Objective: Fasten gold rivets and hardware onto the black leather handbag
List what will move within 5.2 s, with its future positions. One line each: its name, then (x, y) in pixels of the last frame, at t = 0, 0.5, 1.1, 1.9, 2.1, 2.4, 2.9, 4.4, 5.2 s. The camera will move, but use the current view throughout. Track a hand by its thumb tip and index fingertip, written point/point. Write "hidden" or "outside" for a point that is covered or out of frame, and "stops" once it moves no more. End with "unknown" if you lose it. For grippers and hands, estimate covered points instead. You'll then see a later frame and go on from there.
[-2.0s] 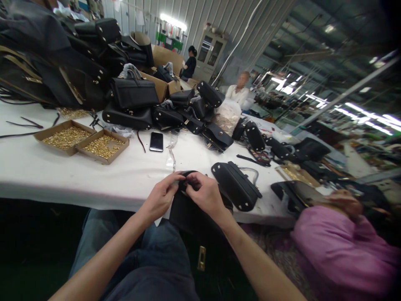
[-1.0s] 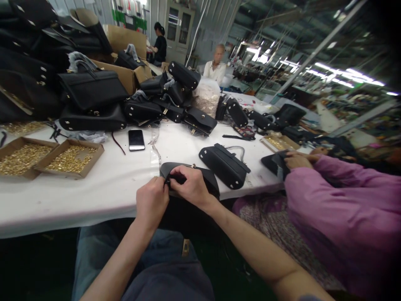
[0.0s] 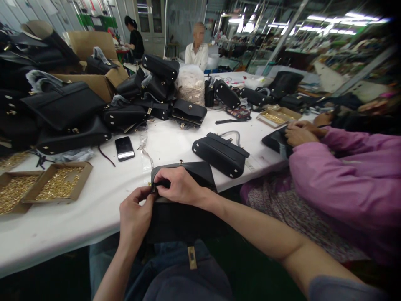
black leather handbag with gold clasp: (184, 209) (183, 211) (187, 223) (188, 228) (191, 226) (189, 224) (187, 216) (182, 214) (186, 197)
left hand: (154, 192)/(154, 188) (154, 194)/(155, 190) (155, 209)/(157, 203) (155, 207)/(160, 201) (156, 206)/(163, 199) (158, 202)/(166, 198) (159, 192)/(164, 182) (163, 190)/(162, 177) (157, 172)/(166, 173)
right hand: (161, 186)/(156, 184) (162, 187)/(157, 185) (156, 200)/(149, 201) (159, 200)/(151, 200) (162, 198)/(155, 198) (165, 196)/(160, 196) (167, 187)/(163, 186) (167, 187)/(170, 181) (162, 179)/(168, 172)

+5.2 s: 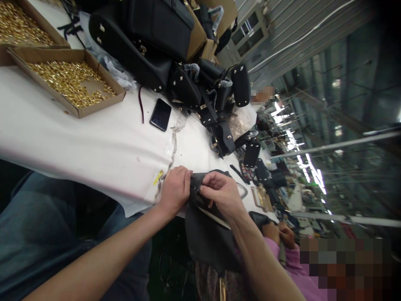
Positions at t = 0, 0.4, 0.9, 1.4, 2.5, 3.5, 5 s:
black leather handbag with gold clasp: (210, 227) (211, 220) (215, 238) (224, 243) outside outside outside
left hand: (190, 173)/(193, 179) (189, 168)/(190, 176) (191, 192)/(195, 187) (200, 209)/(211, 192) (62, 299)/(84, 282) outside outside
right hand: (198, 188)/(204, 184) (202, 187)/(207, 184) (206, 196)/(201, 191) (215, 195)/(214, 187) (82, 286)/(91, 271) outside outside/(96, 293)

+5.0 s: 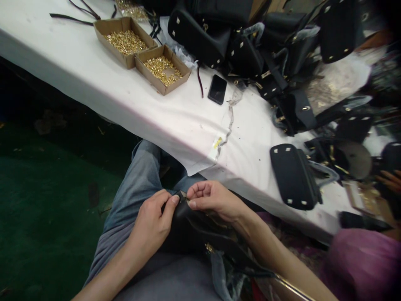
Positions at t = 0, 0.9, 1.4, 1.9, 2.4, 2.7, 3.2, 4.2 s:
black leather handbag with gold clasp: (204, 236) (213, 249) (215, 253) (216, 238) (216, 246) (216, 238) (216, 238) (213, 238)
left hand: (177, 196)/(170, 213) (178, 205)/(180, 207) (183, 220)/(183, 193) (186, 209)/(187, 189) (186, 207)/(187, 188) (187, 201)/(186, 186) (186, 200)/(188, 188) (182, 198)/(179, 210)
right hand: (189, 206)/(189, 198) (184, 208)/(186, 204) (185, 207)/(189, 205) (186, 204)/(189, 200) (189, 201)/(191, 197) (192, 197)/(191, 196) (187, 198)/(191, 195) (188, 205)/(190, 197)

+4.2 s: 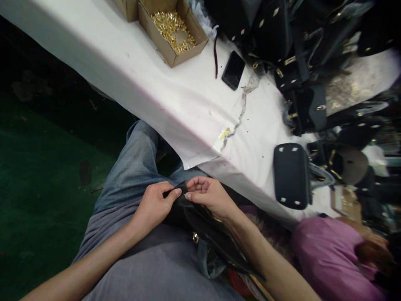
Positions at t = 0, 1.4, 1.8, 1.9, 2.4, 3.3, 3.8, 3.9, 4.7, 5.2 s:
black leather handbag with gold clasp: (210, 232) (212, 234) (209, 233) (209, 232) (209, 229) (207, 238) (207, 232) (207, 233) (204, 234) (202, 226)
left hand: (181, 188)/(176, 201) (178, 190)/(182, 183) (178, 187)/(180, 183) (178, 188)/(179, 184) (177, 188)/(180, 179) (179, 191)/(185, 189) (178, 188)/(179, 183) (177, 191)/(182, 186) (176, 198)/(182, 189) (177, 188)/(184, 183)
right hand: (186, 196)/(189, 188) (186, 192)/(194, 188) (187, 193)/(190, 188) (188, 193)/(189, 188) (186, 194)/(187, 189) (185, 200)/(186, 193) (185, 197)/(187, 192) (187, 197)/(185, 192) (184, 197)/(178, 195) (182, 192)/(182, 185)

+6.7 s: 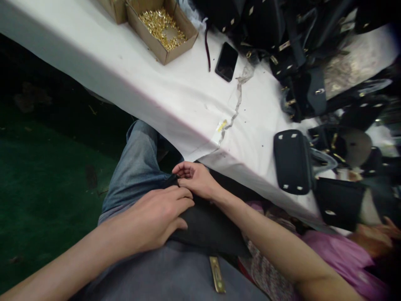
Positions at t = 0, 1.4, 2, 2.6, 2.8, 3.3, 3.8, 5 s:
black leather handbag with gold clasp: (202, 222) (193, 216) (192, 212) (192, 214) (192, 215) (190, 215) (187, 217) (190, 220)
left hand: (191, 226)/(196, 209) (169, 181)/(166, 187) (168, 178)/(164, 181) (166, 179)/(165, 186) (166, 180)/(165, 187) (166, 181)/(167, 183) (166, 180)/(169, 184) (166, 181)/(166, 186)
right hand: (180, 183)/(174, 174) (175, 181)/(169, 175) (174, 182)/(167, 175) (174, 182)/(166, 176) (174, 183)/(167, 177) (172, 183)/(168, 176) (171, 184)/(171, 176) (170, 185)/(172, 179)

